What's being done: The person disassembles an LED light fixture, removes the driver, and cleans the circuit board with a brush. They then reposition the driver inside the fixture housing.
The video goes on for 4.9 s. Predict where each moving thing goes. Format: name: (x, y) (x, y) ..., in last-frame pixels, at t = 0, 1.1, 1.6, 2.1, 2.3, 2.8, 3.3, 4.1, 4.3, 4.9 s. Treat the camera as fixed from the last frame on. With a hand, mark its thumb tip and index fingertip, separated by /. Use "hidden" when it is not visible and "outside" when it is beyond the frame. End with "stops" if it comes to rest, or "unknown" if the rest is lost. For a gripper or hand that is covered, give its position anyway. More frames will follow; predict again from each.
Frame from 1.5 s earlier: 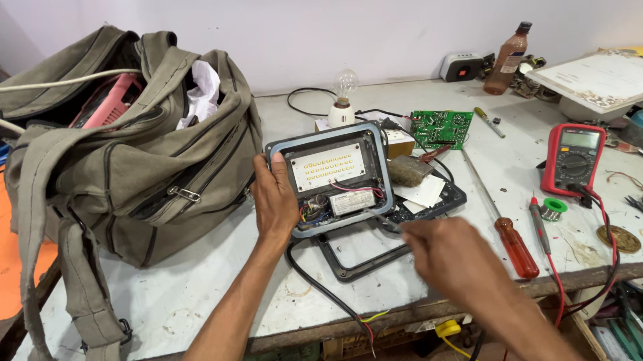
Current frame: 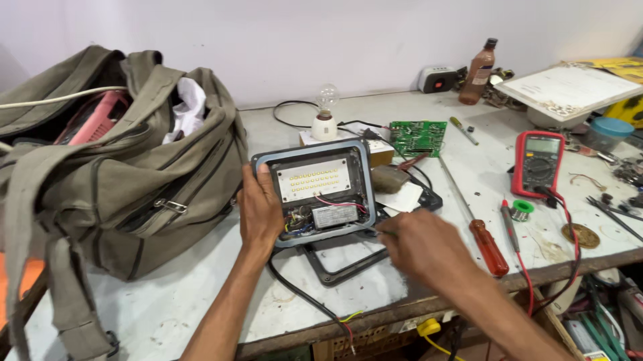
grey LED floodlight housing: (314, 192) (314, 192) (315, 196) (310, 187) (312, 185) (313, 188) (307, 188) (301, 183) stops
green-handled screwdriver: (380, 232) (371, 235) (367, 243) (355, 225) (359, 235) (348, 230) (354, 226) (359, 245) (359, 245) (351, 223)
left hand: (264, 165)/(268, 171) (265, 164)/(267, 164) (261, 173)/(259, 178) (251, 173)/(260, 184) (256, 165)/(244, 165) (260, 168)/(258, 169) (253, 167)/(252, 173) (248, 166)/(250, 172) stops
right hand: (386, 239)/(377, 231) (382, 254)/(378, 234) (379, 253)/(372, 242) (374, 239)/(359, 228) (373, 256)/(363, 244) (362, 234)/(352, 230) (377, 233)/(365, 231) (365, 267)/(351, 232) (365, 268)/(355, 236) (374, 233)/(357, 222)

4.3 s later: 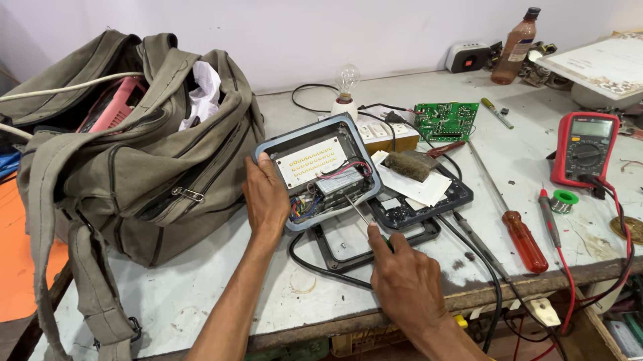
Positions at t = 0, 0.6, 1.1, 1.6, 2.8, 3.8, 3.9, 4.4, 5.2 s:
green-handled screwdriver: (380, 236) (371, 213) (368, 208) (364, 216) (387, 199) (460, 195) stops
left hand: (263, 152)/(268, 162) (263, 152)/(267, 159) (257, 155)/(269, 163) (263, 153)/(261, 158) (257, 154)/(251, 159) (264, 148)/(266, 149) (265, 148)/(265, 149) (268, 151)/(269, 148) (266, 148)/(266, 152)
right hand: (386, 260)/(376, 226) (396, 223)/(378, 212) (390, 221)/(375, 210) (371, 234)/(364, 213) (387, 205)/(381, 196) (363, 187)/(372, 173) (363, 183)/(372, 177) (367, 166)/(372, 176) (344, 210)/(350, 175)

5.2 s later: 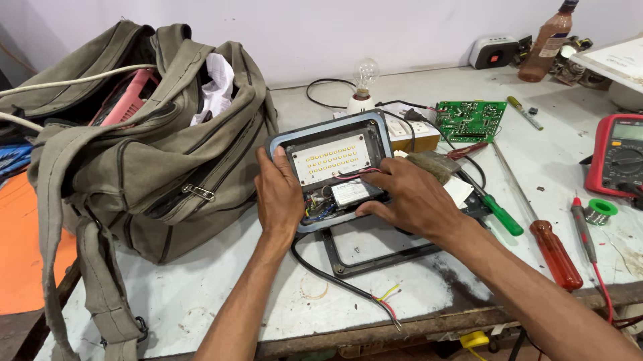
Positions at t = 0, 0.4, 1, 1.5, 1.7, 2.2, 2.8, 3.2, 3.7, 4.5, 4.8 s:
green-handled screwdriver: (489, 203) (489, 203) (489, 203) (489, 203) (489, 203) (489, 203) (489, 203) (489, 203) (499, 200) (385, 165) (376, 135)
right hand: (361, 214)/(368, 177) (356, 205)/(379, 180) (353, 207)/(384, 178) (352, 213)/(379, 177) (353, 210)/(376, 174) (356, 219)/(378, 175) (364, 224)/(378, 179) (357, 218)/(372, 185) (500, 206)/(502, 186) (369, 171)/(382, 165) (363, 136)/(382, 128)

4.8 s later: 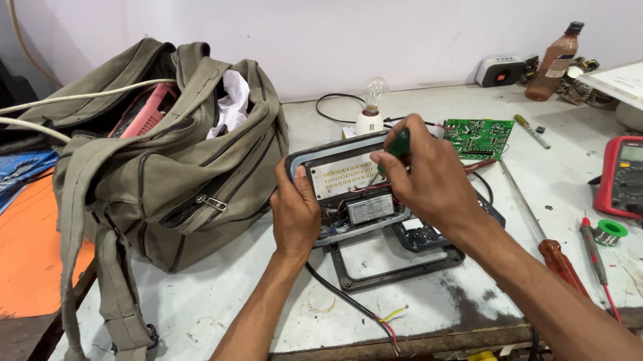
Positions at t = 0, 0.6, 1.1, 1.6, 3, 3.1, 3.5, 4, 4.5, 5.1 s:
grey LED floodlight housing: (349, 188) (332, 177) (323, 175) (300, 242) (292, 246) (293, 244) (288, 240) (292, 239) stops
green-handled screwdriver: (392, 153) (408, 162) (371, 292) (409, 277) (343, 200) (356, 193) (389, 259) hidden hidden (388, 265)
silver LED driver module: (370, 208) (370, 208) (370, 208) (370, 208) (370, 208) (370, 208) (370, 208) (370, 208) (322, 279) (302, 286)
left hand: (301, 168)/(296, 156) (274, 161)/(277, 159) (271, 156)/(265, 151) (242, 224)/(229, 213) (228, 241)/(222, 221) (230, 241)/(229, 222) (223, 235)/(225, 220) (226, 237)/(226, 219) (226, 238)/(230, 221) (230, 234)/(238, 223)
right hand: (379, 153)/(397, 146) (393, 158)/(405, 153) (367, 304)/(382, 294) (421, 276)/(429, 267) (340, 163)/(334, 177) (377, 158)/(362, 168) (369, 331)/(362, 322) (358, 256)/(365, 236) (351, 247)/(361, 250) (324, 263)/(326, 220)

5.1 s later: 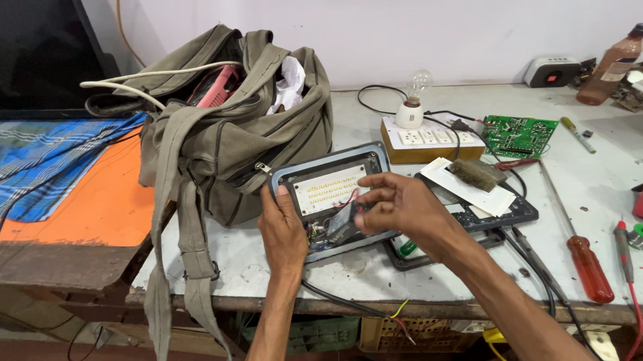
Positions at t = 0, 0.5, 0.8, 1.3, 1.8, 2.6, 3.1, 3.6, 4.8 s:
grey LED floodlight housing: (334, 201) (340, 199) (365, 183) (372, 170) (369, 179) (374, 174) stops
silver LED driver module: (344, 222) (358, 216) (387, 201) (393, 193) (393, 192) stops
left hand: (281, 188)/(285, 183) (293, 184)/(289, 172) (322, 156)/(304, 136) (350, 152)/(320, 121) (343, 166)/(340, 159) (382, 214)/(369, 182) (378, 211)/(370, 185) (376, 212)/(368, 183) (377, 205)/(375, 174)
right hand: (358, 217)/(362, 185) (369, 202)/(376, 197) (399, 175)/(404, 193) (412, 167)/(408, 186) (414, 169)/(408, 184) (410, 172)/(406, 179) (412, 177)/(405, 161) (409, 192)/(406, 155) (398, 201)/(395, 170)

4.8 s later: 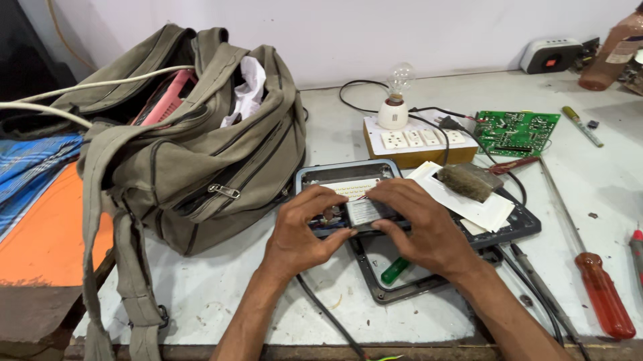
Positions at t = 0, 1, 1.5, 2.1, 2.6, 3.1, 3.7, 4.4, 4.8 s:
silver LED driver module: (369, 211) (369, 210) (370, 219) (374, 217) (369, 220) (370, 216) (363, 211) (359, 212) (355, 212)
left hand: (352, 234)/(347, 198) (329, 208)/(328, 189) (308, 195)/(300, 202) (307, 182)/(298, 176) (350, 234)/(338, 196) (354, 220)/(358, 205) (343, 206)/(346, 198) (339, 197)/(344, 197) (335, 193)/(338, 202)
right hand: (376, 228)/(370, 192) (384, 225)/(375, 188) (389, 218)/(381, 206) (399, 218)/(392, 218) (389, 217)/(383, 205) (382, 225)/(372, 201) (366, 229)/(366, 200) (360, 229)/(360, 203) (361, 229)/(357, 203)

